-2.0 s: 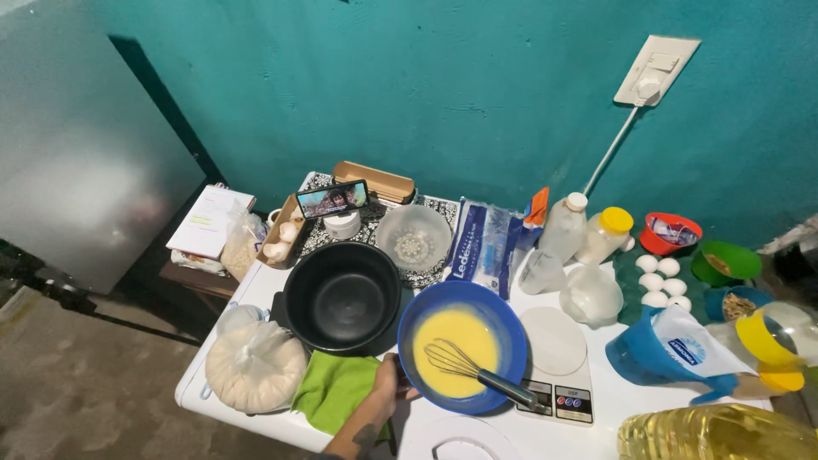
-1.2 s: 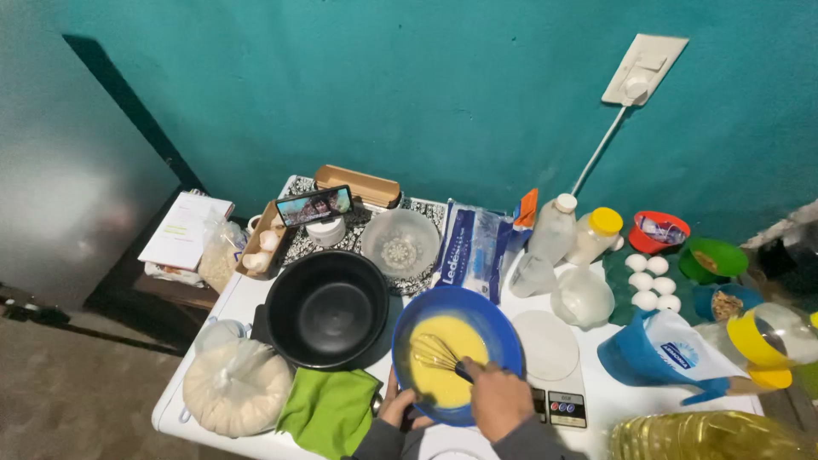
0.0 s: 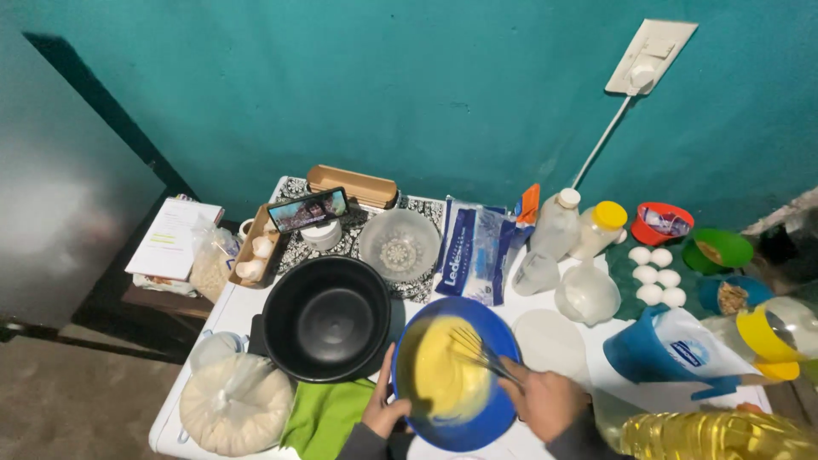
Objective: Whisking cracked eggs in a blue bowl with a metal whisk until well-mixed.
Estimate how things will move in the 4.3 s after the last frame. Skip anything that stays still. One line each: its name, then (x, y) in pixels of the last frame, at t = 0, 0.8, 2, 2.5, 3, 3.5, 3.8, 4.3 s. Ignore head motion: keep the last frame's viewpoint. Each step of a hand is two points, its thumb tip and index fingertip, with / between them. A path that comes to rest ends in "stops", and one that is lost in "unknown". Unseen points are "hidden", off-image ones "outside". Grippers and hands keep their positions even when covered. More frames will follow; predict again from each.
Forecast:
blue mixing bowl: (458, 374) (454, 391) (458, 383) (454, 388) (462, 387) (470, 393) (468, 396) (465, 399)
metal whisk: (493, 365) (503, 400) (496, 375) (503, 416) (472, 433) (479, 397) (474, 400) (506, 389)
right hand: (500, 398)/(500, 373) (512, 420)/(506, 393) (503, 411)/(503, 383) (511, 435)/(508, 408) (498, 443)/(492, 409) (499, 426)/(497, 393) (495, 427)/(496, 400) (514, 421)/(513, 393)

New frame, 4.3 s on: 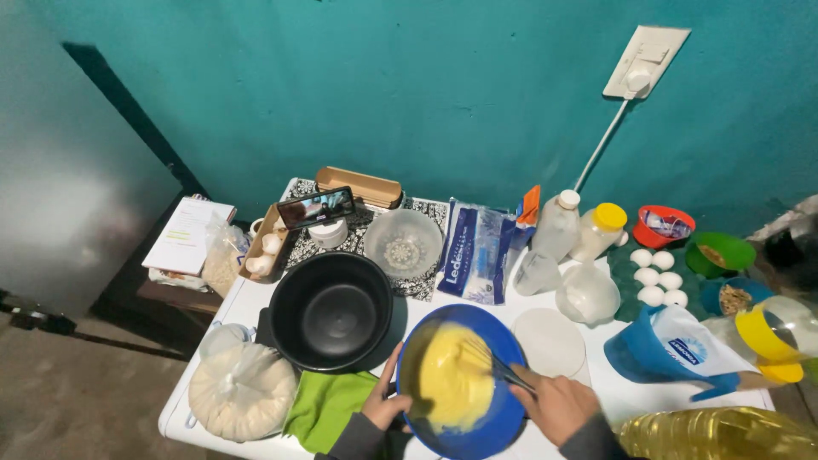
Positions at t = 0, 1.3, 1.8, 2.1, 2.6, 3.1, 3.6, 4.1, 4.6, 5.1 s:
blue mixing bowl: (463, 382) (460, 376) (466, 370) (464, 372) (460, 371) (451, 374) (454, 373) (463, 366) (462, 367) (458, 375)
metal whisk: (501, 369) (471, 418) (467, 383) (462, 393) (494, 355) (498, 392) (471, 420) (462, 372) (495, 353) (500, 395)
left hand: (405, 404)/(397, 344) (406, 397)/(396, 341) (407, 394)/(402, 337) (406, 395)/(402, 337) stops
right hand: (509, 402)/(509, 377) (494, 428)/(490, 396) (489, 409)/(487, 379) (484, 410)/(487, 387) (497, 385)/(500, 368) (501, 409)/(500, 388) (491, 428)/(487, 396) (482, 400)/(481, 373) (504, 389)/(506, 371) (509, 412)/(509, 391)

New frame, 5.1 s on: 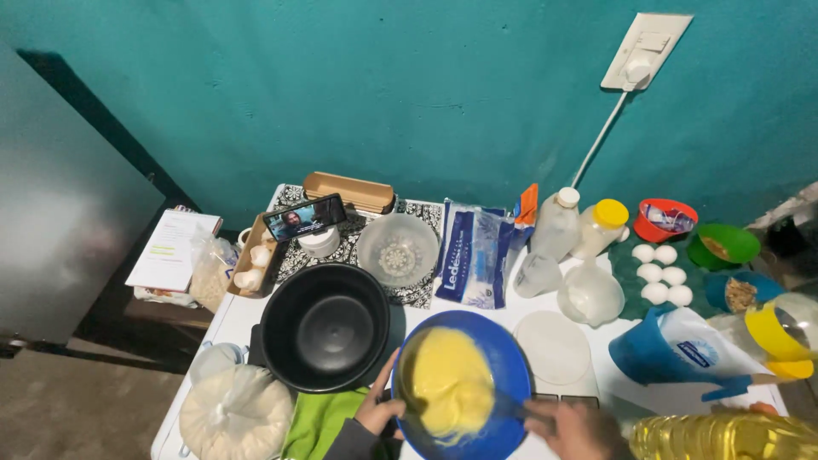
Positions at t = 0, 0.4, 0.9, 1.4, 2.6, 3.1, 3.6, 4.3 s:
metal whisk: (506, 406) (486, 367) (507, 396) (480, 427) (500, 417) (475, 428) (484, 374) (528, 388)
right hand: (516, 424)/(515, 401) (499, 402)/(499, 372) (517, 423)/(512, 395) (507, 440)/(497, 408) (516, 429)/(509, 401) (501, 438)/(492, 404) (505, 408)/(498, 377) (544, 404)/(536, 380)

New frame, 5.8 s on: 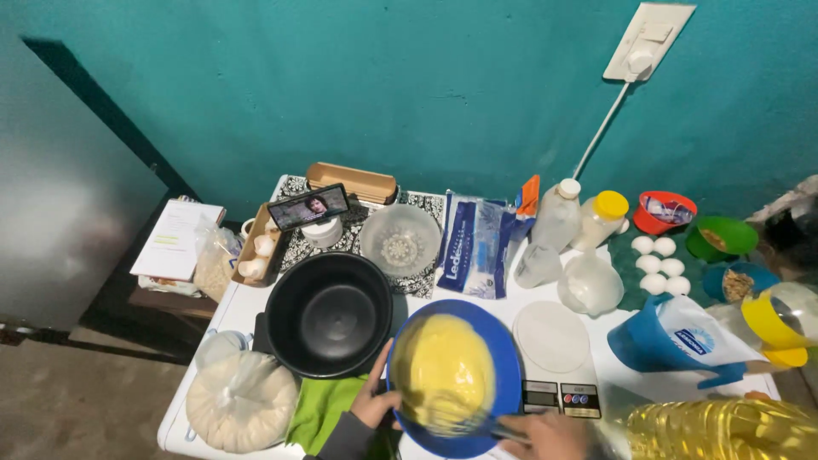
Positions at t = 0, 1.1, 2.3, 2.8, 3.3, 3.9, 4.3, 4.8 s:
blue mixing bowl: (455, 378) (458, 379) (460, 377) (470, 372) (467, 389) (469, 364) (463, 368) (451, 373)
metal whisk: (488, 425) (469, 420) (487, 426) (490, 341) (496, 339) (464, 394) (462, 386) (495, 421)
left hand: (404, 399)/(396, 337) (403, 399)/(398, 337) (406, 394)/(401, 334) (411, 383)/(409, 323) (411, 381)/(421, 327) (420, 399)/(402, 339) (414, 395)/(395, 337) (404, 398)/(389, 338)
right hand: (500, 406)/(500, 376) (493, 420)/(492, 391) (505, 389)/(506, 363) (505, 362)/(508, 341) (489, 365)/(485, 341) (475, 400)/(470, 411) (467, 402)/(459, 395) (498, 426)/(494, 392)

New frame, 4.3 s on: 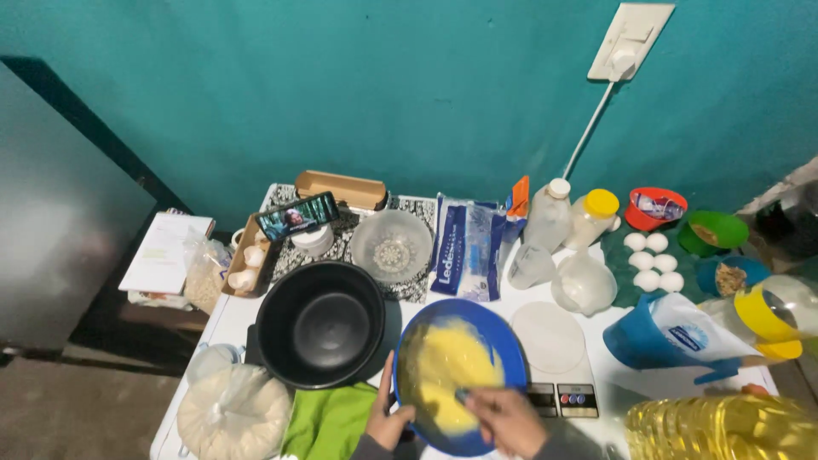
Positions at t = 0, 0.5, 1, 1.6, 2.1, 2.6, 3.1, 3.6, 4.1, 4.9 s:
blue mixing bowl: (460, 377) (448, 383) (456, 385) (453, 377) (467, 379) (463, 383) (455, 388) (460, 398) (453, 377) (452, 363)
metal whisk: (460, 395) (493, 431) (464, 427) (467, 428) (467, 391) (508, 365) (498, 437) (477, 359) (494, 428) (525, 374)
left hand: (412, 406)/(391, 348) (401, 410)/(385, 349) (403, 410)/(394, 344) (401, 400)/(396, 338) (406, 401)/(401, 339) (402, 400)/(400, 339) (397, 399)/(399, 336) (391, 401)/(405, 339) (401, 405)/(389, 347) (412, 407)/(390, 371)
right hand: (466, 411)/(458, 404) (497, 436)/(491, 402) (484, 436)/(480, 408) (488, 435)/(483, 406) (487, 410)/(482, 384) (510, 396)/(508, 374) (505, 444)/(497, 413) (491, 380)/(483, 356) (501, 432)/(496, 422) (551, 412)/(533, 378)

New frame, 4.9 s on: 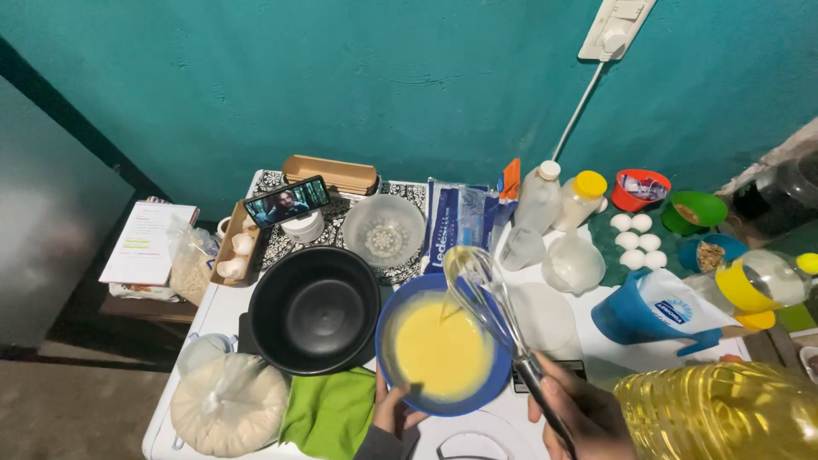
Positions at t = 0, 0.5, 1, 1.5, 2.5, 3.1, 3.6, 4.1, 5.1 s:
blue mixing bowl: (445, 345) (449, 346) (445, 348) (454, 367) (459, 364) (465, 381) (446, 384) (449, 368) (440, 370)
metal whisk: (519, 350) (496, 363) (467, 298) (465, 310) (475, 352) (476, 377) (500, 405) (453, 414) (487, 389)
left hand: (406, 389)/(384, 355) (389, 371)/(381, 364) (396, 384)/(381, 344) (397, 395)/(387, 345) (405, 409)/(386, 357) (406, 412)/(391, 356) (392, 406)/(377, 356) (394, 390)/(387, 335) (382, 393)/(378, 339)
right hand: (544, 385)/(526, 354) (515, 390)/(510, 352) (470, 302)/(473, 299) (476, 310)/(473, 305) (498, 386)/(494, 368) (498, 403)/(495, 379) (495, 427)/(487, 400) (483, 392)/(473, 372) (489, 382)/(488, 367)

